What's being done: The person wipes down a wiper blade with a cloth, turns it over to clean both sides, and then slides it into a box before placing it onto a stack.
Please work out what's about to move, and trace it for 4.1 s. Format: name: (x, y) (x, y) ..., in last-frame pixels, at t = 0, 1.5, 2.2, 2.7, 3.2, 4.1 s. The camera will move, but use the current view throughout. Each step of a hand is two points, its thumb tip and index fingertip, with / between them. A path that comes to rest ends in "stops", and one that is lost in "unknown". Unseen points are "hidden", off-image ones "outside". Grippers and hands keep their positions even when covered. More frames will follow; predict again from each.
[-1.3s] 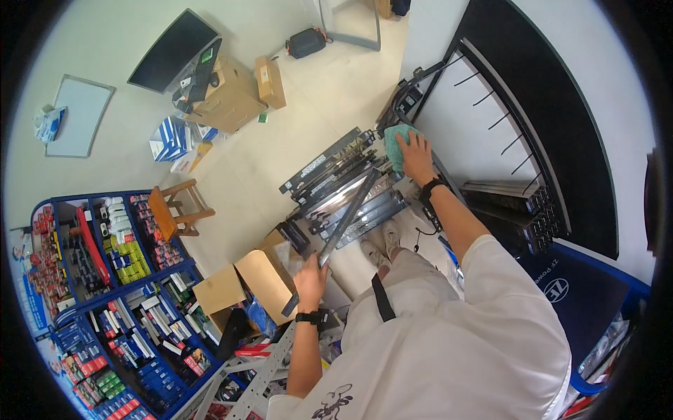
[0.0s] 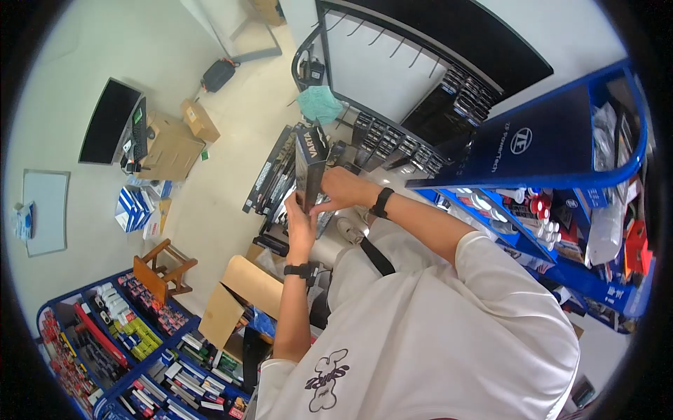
long black VARTA wiper blade package: (310, 166) (333, 192) (330, 194) (333, 192) (332, 183) (335, 152)
left hand: (315, 206)/(299, 191) (342, 203)/(322, 191) (331, 210)/(314, 193) (331, 210)/(318, 193) (337, 196)/(320, 179) (335, 165)/(325, 146)
right hand: (313, 213)/(318, 187) (346, 205)/(339, 192) (333, 207)/(337, 200) (332, 213)/(336, 200) (338, 190)/(340, 184) (343, 147)/(343, 145)

